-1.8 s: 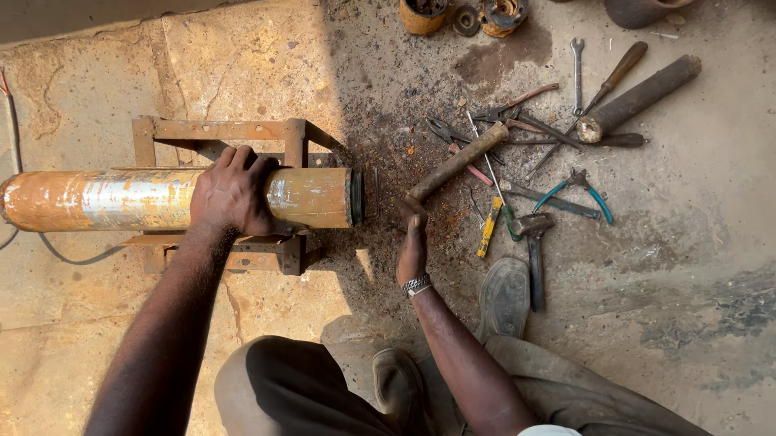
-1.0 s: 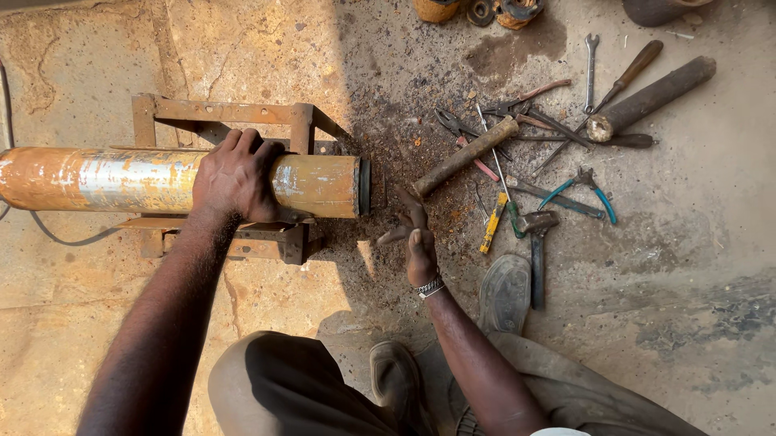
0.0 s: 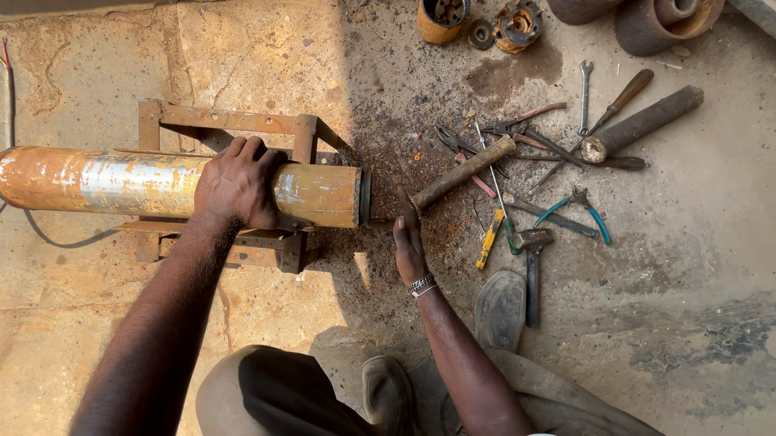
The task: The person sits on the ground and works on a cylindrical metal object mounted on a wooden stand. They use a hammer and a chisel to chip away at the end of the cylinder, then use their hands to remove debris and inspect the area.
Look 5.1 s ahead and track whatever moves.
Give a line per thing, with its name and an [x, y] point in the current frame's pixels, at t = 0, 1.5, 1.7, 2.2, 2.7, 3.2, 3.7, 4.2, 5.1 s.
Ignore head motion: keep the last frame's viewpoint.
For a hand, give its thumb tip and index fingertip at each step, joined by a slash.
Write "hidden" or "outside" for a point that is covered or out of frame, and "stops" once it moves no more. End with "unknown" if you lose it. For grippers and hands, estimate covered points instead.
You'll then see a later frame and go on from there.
thin metal hex key: [382, 220] [381, 222] [387, 246] [383, 219] [376, 224] [398, 201] [427, 173] [420, 168] hidden
right hand: [404, 219]/[404, 182] [397, 216]/[388, 214] [404, 239]/[382, 227] [408, 216]/[388, 193] [382, 225]/[386, 223] [410, 201]/[411, 197] [421, 181]/[425, 173] [404, 182]/[408, 181] [388, 187]/[391, 185]

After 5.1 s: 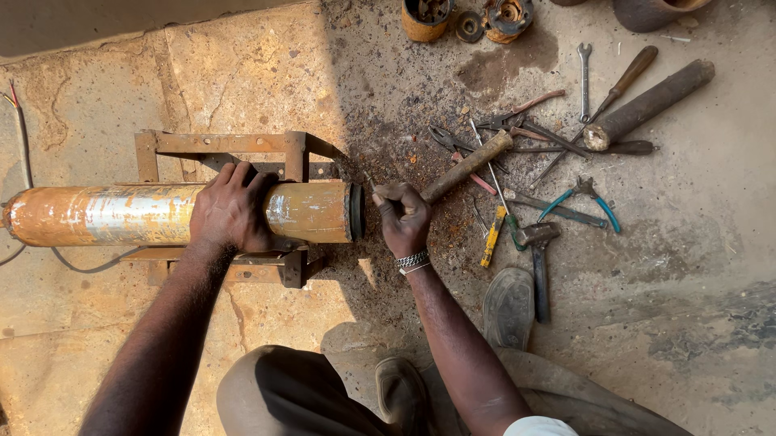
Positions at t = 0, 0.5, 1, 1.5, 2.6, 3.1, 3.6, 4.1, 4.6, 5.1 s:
thin metal hex key: hidden hidden [390, 175] [405, 185] [378, 213] [379, 236] [375, 212] [375, 209] stops
small dark bolt: hidden hidden [389, 168] [399, 172] [431, 173] stops
left hand: [271, 236]/[268, 176] [276, 235]/[270, 175] [285, 239]/[270, 173] [282, 233]/[272, 174] [293, 238]/[278, 172] [295, 235]/[278, 169] [299, 235]/[283, 172] [301, 240]/[280, 175] stops
right hand: [381, 190]/[384, 188] [385, 191]/[383, 192] [382, 190]/[383, 190] [393, 187]/[396, 190] [382, 208]/[382, 205] [380, 207]/[381, 205] [377, 203]/[377, 200] [377, 206]/[377, 204] [382, 206]/[380, 206] [385, 202]/[383, 201]

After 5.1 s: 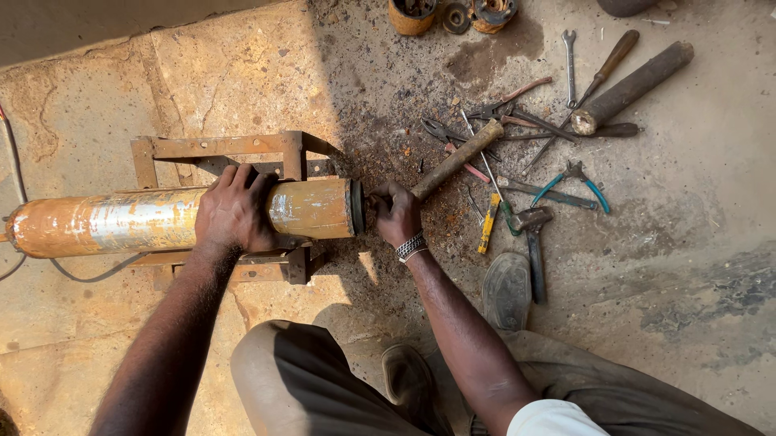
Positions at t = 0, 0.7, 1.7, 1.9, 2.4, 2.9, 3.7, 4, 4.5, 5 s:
thin metal hex key: [370, 200] [370, 205] [369, 213] [373, 240] [375, 235] [378, 231] [375, 213] [374, 216] [373, 223] hidden
left hand: [296, 243]/[271, 175] [287, 237]/[275, 175] [291, 244]/[270, 175] [291, 244]/[271, 177] [283, 238]/[271, 175] [277, 236]/[273, 175] [279, 233]/[272, 179] [284, 239]/[273, 176] [286, 240]/[275, 178] [270, 209]/[269, 174]
right hand: [379, 197]/[377, 196] [374, 200]/[375, 197] [376, 206]/[374, 199] [375, 200]/[373, 197] [377, 209]/[377, 200] [374, 202]/[374, 205] [384, 204]/[382, 211] [382, 203]/[382, 212] [376, 219]/[377, 210] [358, 226]/[374, 218]

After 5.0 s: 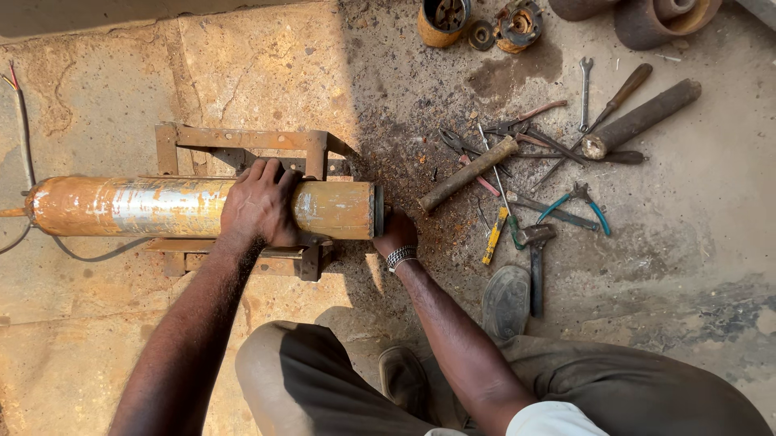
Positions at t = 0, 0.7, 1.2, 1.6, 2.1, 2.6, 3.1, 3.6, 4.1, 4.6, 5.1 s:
left hand: [291, 202]/[294, 169] [294, 207]/[300, 177] [299, 254]/[275, 206] [302, 255]/[275, 207] [295, 259]/[266, 197] [283, 243]/[264, 182] [289, 242]/[276, 179] [293, 240]/[278, 180] [292, 241]/[279, 179] [290, 238]/[279, 178] [295, 243]/[279, 178]
right hand: [368, 227]/[384, 221] [381, 207]/[388, 210] [390, 195]/[375, 186] [413, 153]/[377, 143] [336, 277]/[288, 204] [346, 250]/[377, 193] [405, 230]/[394, 223] [401, 143]/[361, 122] [348, 237]/[346, 164] [397, 224]/[403, 196] [394, 177]/[369, 170]

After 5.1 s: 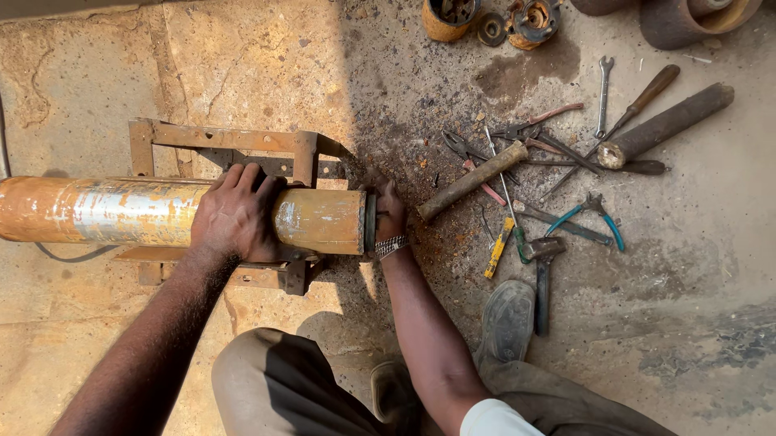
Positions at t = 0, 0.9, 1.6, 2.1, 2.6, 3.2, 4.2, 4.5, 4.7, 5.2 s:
left hand: [293, 249]/[277, 180] [287, 247]/[276, 177] [285, 239]/[277, 180] [284, 241]/[278, 178] [287, 232]/[281, 178] [293, 236]/[283, 174] [280, 222]/[277, 173] [281, 238]/[280, 179] [285, 234]/[282, 180] [295, 219]/[301, 194]
right hand: [397, 176]/[371, 167] [374, 188]/[394, 159] [384, 251]/[377, 206] [410, 206]/[381, 216] [438, 196]/[402, 187] [424, 134]/[379, 115] [327, 217]/[318, 142] [356, 149]/[368, 151] [367, 146]/[387, 163] [377, 171]/[394, 176]

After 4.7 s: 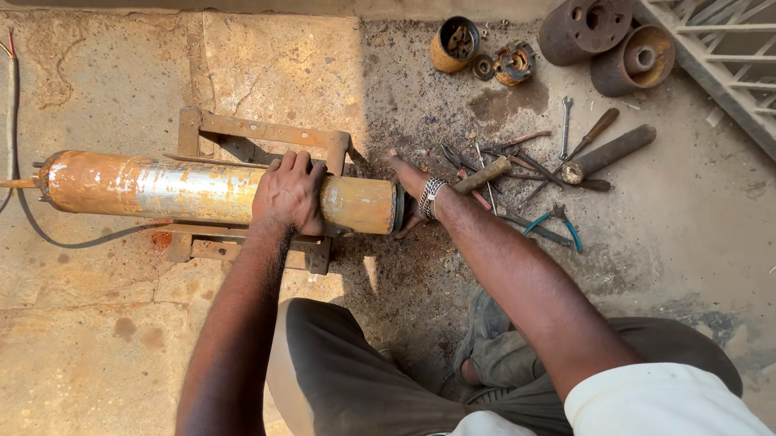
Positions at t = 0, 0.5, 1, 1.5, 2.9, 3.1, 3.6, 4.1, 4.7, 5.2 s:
left hand: [313, 217]/[317, 168] [318, 206]/[325, 185] [321, 210]/[328, 188] [318, 221]/[322, 181] [318, 213]/[324, 164] [324, 222]/[321, 169] [331, 223]/[319, 157] [309, 220]/[308, 170] [295, 191]/[300, 172] [312, 228]/[302, 179]
right hand: [390, 146]/[396, 167] [390, 171]/[396, 182] [416, 180]/[415, 200] [426, 180]/[399, 200] [419, 168]/[403, 156] [419, 151]/[403, 139] [401, 146]/[358, 115] [389, 161]/[388, 162] [379, 180]/[389, 187] [376, 203]/[385, 202]

